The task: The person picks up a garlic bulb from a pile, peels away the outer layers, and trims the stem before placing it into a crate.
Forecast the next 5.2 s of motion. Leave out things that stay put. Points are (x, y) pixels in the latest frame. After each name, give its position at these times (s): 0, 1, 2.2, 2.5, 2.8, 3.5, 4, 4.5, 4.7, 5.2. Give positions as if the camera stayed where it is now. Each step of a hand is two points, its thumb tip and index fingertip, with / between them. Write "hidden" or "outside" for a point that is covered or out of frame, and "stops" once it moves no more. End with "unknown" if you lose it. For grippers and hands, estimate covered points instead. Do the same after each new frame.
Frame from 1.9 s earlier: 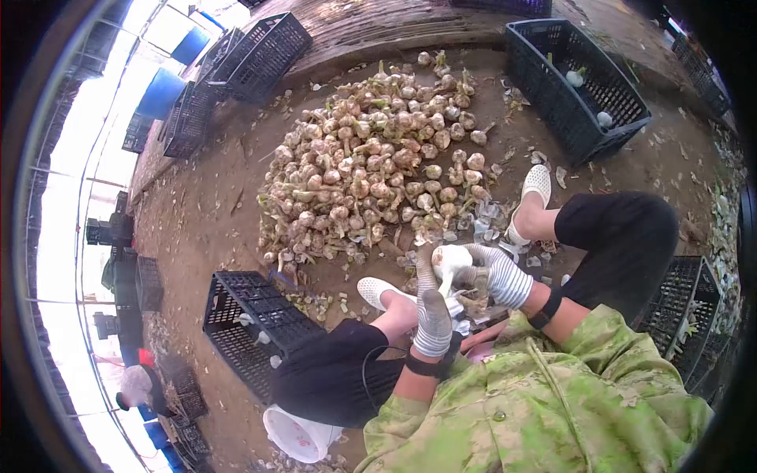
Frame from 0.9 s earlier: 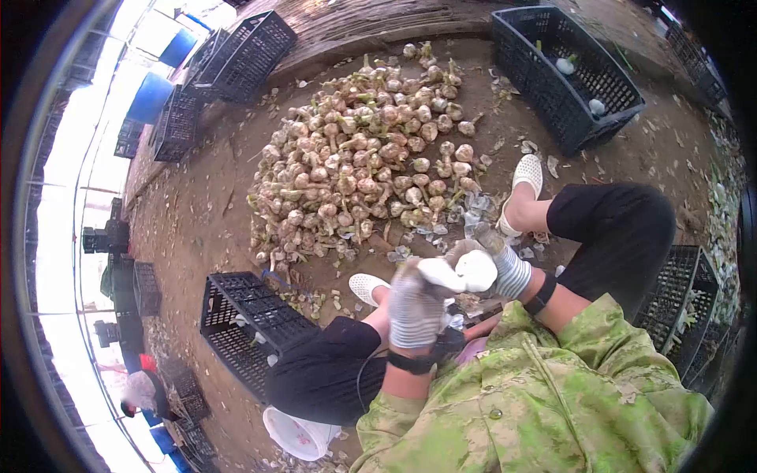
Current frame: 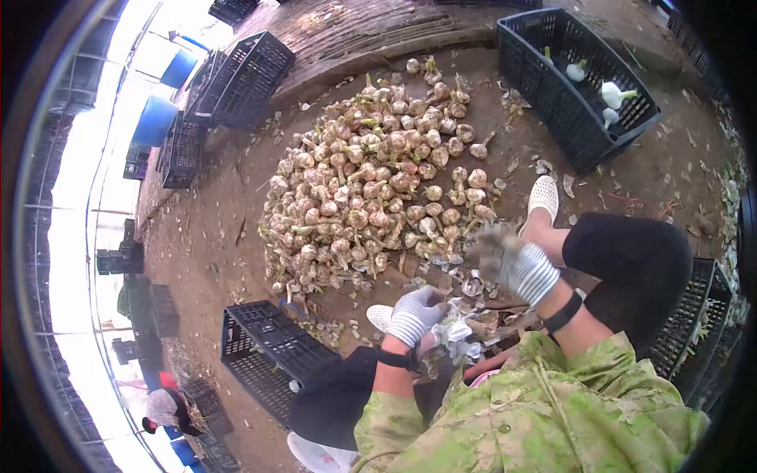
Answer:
garlic bulb with green stem: hidden (466, 249) (445, 326) (441, 316) (382, 334) (475, 321) (457, 333) (494, 255) (611, 85) hidden
garlic bulb with slender stem: (477, 179) (477, 179) (477, 179) (477, 179) (477, 179) (477, 179) (477, 179) (477, 179) (477, 179) (472, 211)
left hand: (442, 299)/(433, 286) (455, 255)/(449, 228) (426, 323)/(431, 300) (435, 307)/(431, 292) (362, 319)/(380, 300) (457, 323)/(448, 315) (422, 325)/(429, 320) (483, 348)/(478, 340) (473, 317)/(466, 305) (490, 182)/(477, 159)
right hand: (506, 231)/(484, 231) (483, 251)/(475, 247) (467, 316)/(459, 307) (465, 309)/(461, 300) (507, 274)/(494, 262) (470, 331)/(461, 302) (471, 333)/(458, 308) (513, 269)/(497, 260) (558, 201)/(527, 181) (500, 220)/(489, 225)

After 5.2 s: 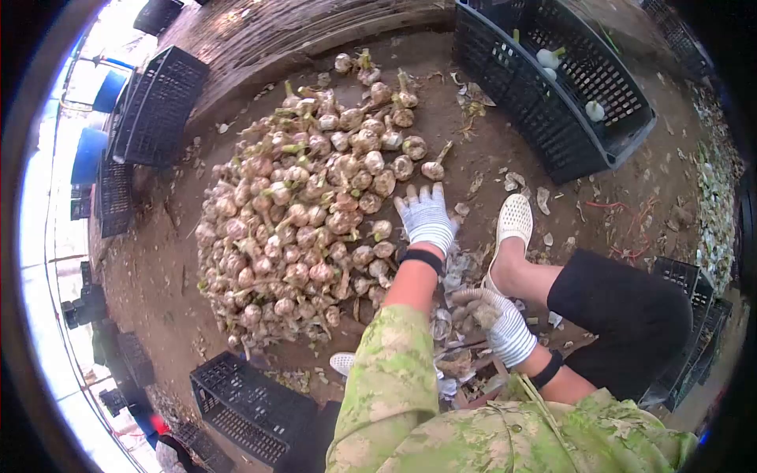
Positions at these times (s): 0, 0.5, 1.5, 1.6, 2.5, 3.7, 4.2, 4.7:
garlic bulb with slender stem: (435, 273) (431, 324) (405, 428) (411, 429) (423, 433) (466, 397) (359, 445) hidden
left hand: (452, 217)/(434, 188) (443, 332)/(419, 304) (420, 432)/(400, 416) (376, 430)/(400, 409) (408, 465)/(407, 420) (444, 433)/(426, 423) (370, 455)/(350, 434) (393, 324)/(362, 311)
right hand: (474, 306)/(459, 300) (464, 312)/(455, 301) (432, 408)/(420, 404) (426, 413)/(418, 407) (439, 427)/(429, 400) (469, 365)/(440, 389) (434, 403)/(409, 386) (438, 355)/(427, 352)

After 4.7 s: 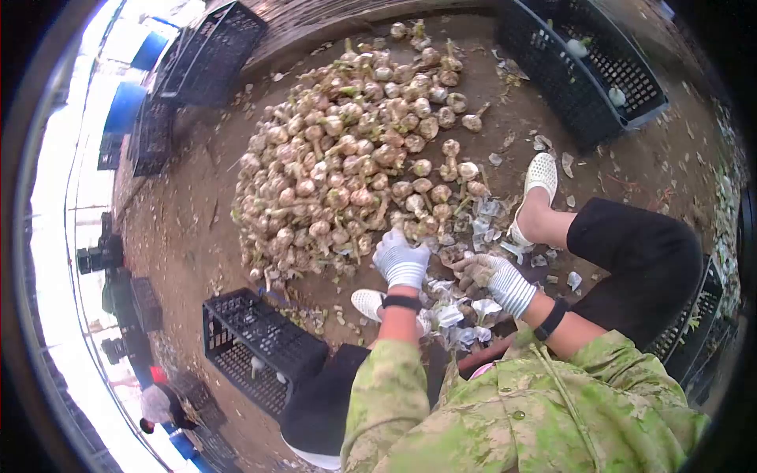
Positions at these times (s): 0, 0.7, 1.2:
brownish garlic bulb with thick stem: hidden (454, 287) (468, 315)
left hand: (426, 244)/(398, 229) (470, 307)/(436, 278) (479, 333)/(455, 307)
right hand: (469, 268)/(457, 268) (474, 287)/(466, 274) (472, 302)/(466, 292)

